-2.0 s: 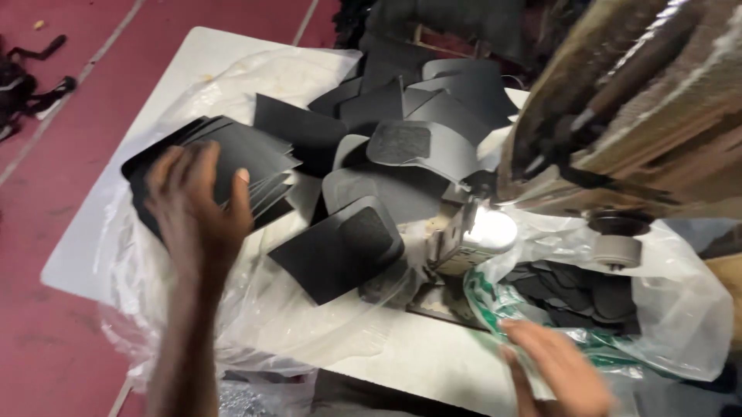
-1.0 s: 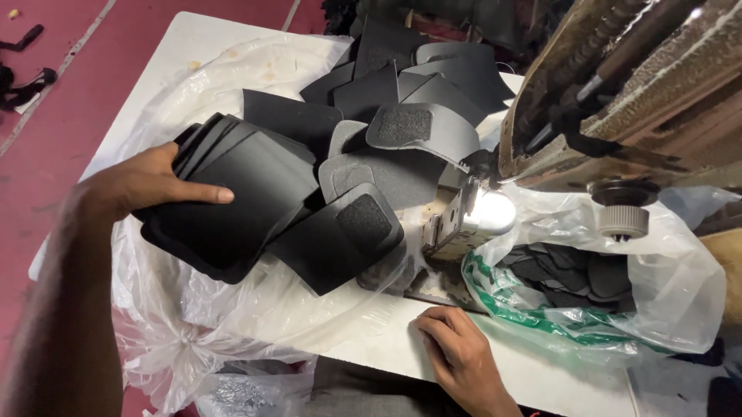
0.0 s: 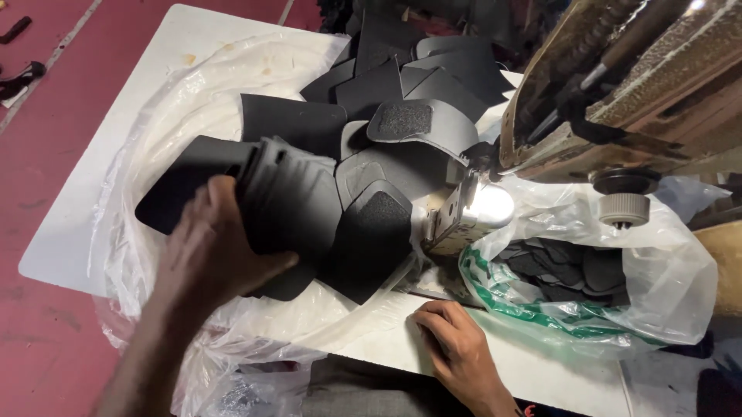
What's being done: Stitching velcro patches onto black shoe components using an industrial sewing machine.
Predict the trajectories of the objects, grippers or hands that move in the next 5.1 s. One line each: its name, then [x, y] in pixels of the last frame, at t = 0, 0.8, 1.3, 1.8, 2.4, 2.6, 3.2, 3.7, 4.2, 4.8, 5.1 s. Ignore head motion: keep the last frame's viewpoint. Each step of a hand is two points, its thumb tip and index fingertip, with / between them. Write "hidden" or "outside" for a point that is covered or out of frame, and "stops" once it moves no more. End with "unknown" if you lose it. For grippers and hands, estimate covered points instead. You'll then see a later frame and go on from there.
thick stack of black shoe panels: [284, 214] [329, 253] hidden hidden [338, 291] [365, 310] [406, 303] [414, 294] [418, 294] [408, 302] [407, 304]
single black shoe panel: [292, 124] [292, 124] [292, 124] [292, 124] [292, 124] [292, 124] [292, 124] [291, 116] [251, 21] [204, 184] [314, 316]
black shoe panel with velcro: [368, 240] [366, 233] [364, 226] [363, 191] [343, 178] stops
left hand: [286, 257]/[237, 200] [340, 337]/[290, 298] unknown
right hand: [421, 338]/[413, 322] [438, 361]/[438, 251] [390, 312]/[364, 244] [339, 210]/[347, 164] [383, 200]/[353, 186] [406, 342]/[406, 255] [450, 302]/[464, 260] [422, 324]/[424, 292] [426, 324]/[427, 291] [384, 338]/[376, 311] [402, 322]/[391, 295]

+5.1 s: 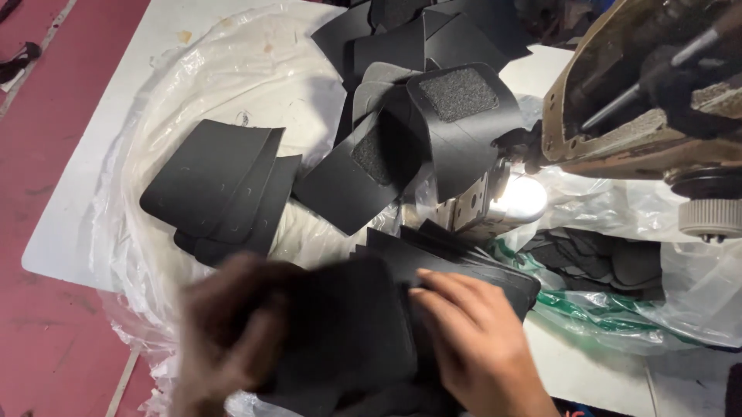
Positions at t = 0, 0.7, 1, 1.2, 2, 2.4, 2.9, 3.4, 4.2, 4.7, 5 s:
single black shoe panel: [342, 327] [438, 287] [430, 282] [430, 282] [430, 282] [430, 282] [430, 282] [430, 282] hidden hidden hidden
rounded black shoe panel: [337, 357] [337, 357] [325, 338] [308, 328] hidden hidden hidden hidden hidden hidden hidden
thin stack of black shoe panels: [223, 191] [223, 191] [223, 191] [223, 191] [263, 212] [295, 245] [291, 254] [248, 251] [435, 283] [433, 270] [446, 263]
left hand: [271, 324]/[297, 276] [358, 268]/[352, 251] [313, 349]/[295, 296] [291, 311]/[284, 298] [264, 191]/[234, 174] [295, 244]/[281, 199] [285, 247]/[291, 244] [206, 277]/[203, 262] [469, 319]/[510, 343] [442, 410]/outside [466, 404]/[445, 390]
right hand: [431, 321]/[419, 292] [465, 326]/[460, 288] [462, 325]/[455, 288] [460, 326]/[453, 288] [461, 325]/[454, 283] [461, 325]/[454, 283] [463, 323]/[457, 281] [465, 323]/[462, 283] [509, 261]/[515, 222] [481, 310]/[515, 243] [502, 299]/[522, 275]

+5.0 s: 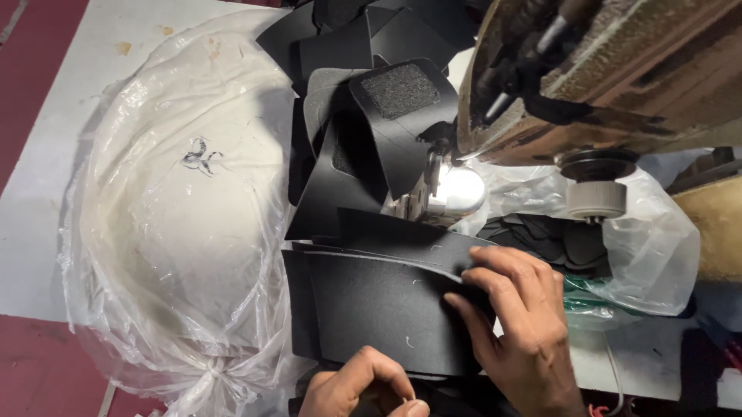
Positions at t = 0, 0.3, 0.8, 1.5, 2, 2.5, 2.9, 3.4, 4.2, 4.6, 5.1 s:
black shoe panel with corner marks: [388, 315] [397, 365] [394, 277] [411, 278] [414, 279] [408, 273] [401, 268] [387, 265] [388, 267] [392, 265] [407, 267]
black velcro patch: hidden hidden hidden [541, 234] [561, 244] [588, 250] [554, 283] [466, 293] [448, 281] [442, 283] [450, 293]
left hand: [423, 413]/[401, 402] [413, 386]/[415, 359] [427, 344]/[424, 289] [428, 339]/[422, 285] [428, 334]/[419, 291] [418, 327]/[416, 285] [417, 327]/[395, 267] [407, 324]/[399, 273] [424, 325]/[398, 277] [413, 315]/[393, 277] [425, 322]/[407, 279]
right hand: [447, 304]/[462, 278] [498, 325]/[502, 301] [525, 233]/[531, 206] [529, 225]/[536, 210] [549, 238]/[552, 228] [616, 277]/[624, 267] [557, 323]/[589, 247] [483, 328]/[496, 280] [457, 315]/[465, 279] [491, 304]/[501, 276] [486, 280]/[483, 240]

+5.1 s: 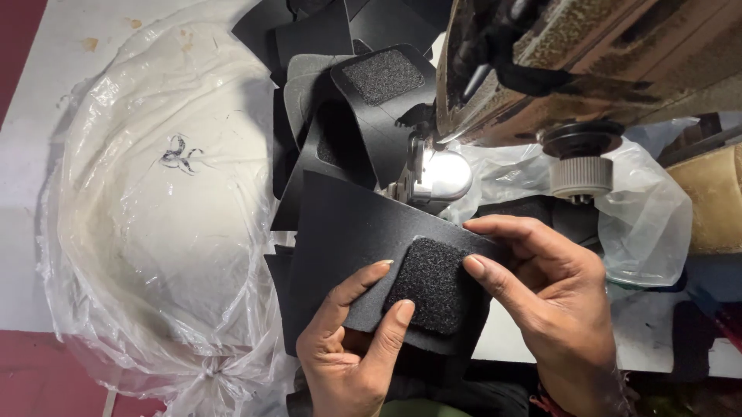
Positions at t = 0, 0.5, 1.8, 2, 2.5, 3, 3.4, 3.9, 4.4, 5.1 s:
black shoe panel with corner marks: [388, 261] [393, 259] [372, 234] [372, 237] [378, 162] [382, 142] [382, 138] [380, 119] [370, 107] [333, 186]
black velcro patch: [432, 285] [435, 285] [422, 279] [416, 285] [399, 211] [384, 188] [382, 183] [381, 165] [374, 153] [382, 190]
left hand: [408, 315]/[389, 272] [399, 311]/[385, 260] [386, 296]/[394, 270] [382, 300]/[393, 274] [370, 201]/[386, 173] [360, 177]/[388, 150] [359, 163]/[382, 148] [357, 147]/[380, 129] [348, 137]/[370, 121] [359, 216]/[353, 184]
right hand: [469, 270]/[465, 230] [472, 270]/[474, 235] [476, 271]/[457, 236] [462, 283]/[458, 233] [451, 219]/[450, 198] [432, 211]/[436, 195] [422, 219]/[430, 198] [423, 223]/[422, 198] [446, 215]/[420, 180] [423, 271]/[434, 218]

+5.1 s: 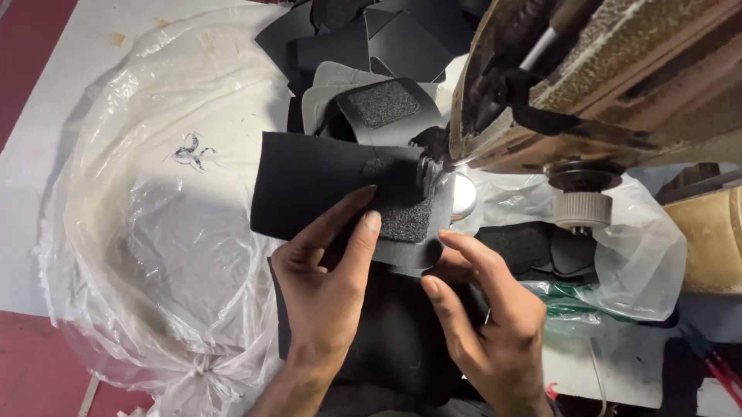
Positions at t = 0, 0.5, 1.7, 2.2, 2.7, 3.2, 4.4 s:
black shoe panel with corner marks: [350, 195] [354, 173] [390, 228] [390, 229] [402, 236] [450, 223] [452, 178]
black velcro patch: [398, 203] [403, 175] [399, 184] [403, 171] [391, 170] [397, 206] [400, 162]
left hand: [373, 226]/[369, 195] [383, 200]/[381, 169] [407, 397]/[390, 284] [397, 175]/[406, 119] [383, 187]/[398, 153] [404, 238]/[400, 200] [394, 193]/[395, 151]
right hand: [429, 285]/[446, 235] [432, 277]/[438, 239] [452, 249]/[458, 215] [432, 280]/[448, 219] [451, 267]/[455, 214] [482, 259]/[491, 208] [502, 196]/[513, 173]

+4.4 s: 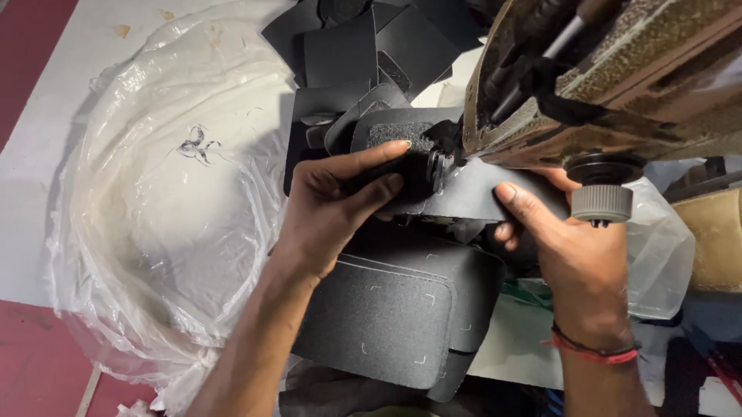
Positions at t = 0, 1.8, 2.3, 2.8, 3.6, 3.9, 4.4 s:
black shoe panel with corner marks: [458, 174] [426, 127] [423, 88] [415, 110] [412, 123] stops
black velcro patch: [406, 156] [409, 145] [403, 90] [406, 117] [403, 125] stops
black velcro patch: hidden hidden hidden hidden [581, 238] [572, 259] [541, 274]
black shoe panel with corner marks: [371, 324] [371, 324] [371, 324] [371, 324] [393, 344] [380, 333] [393, 345]
left hand: [399, 188]/[401, 146] [440, 201]/[429, 152] [420, 110]/[406, 73] [405, 184]/[405, 92] [341, 276]/[294, 233] [374, 322]/[289, 283] [379, 320]/[284, 291]

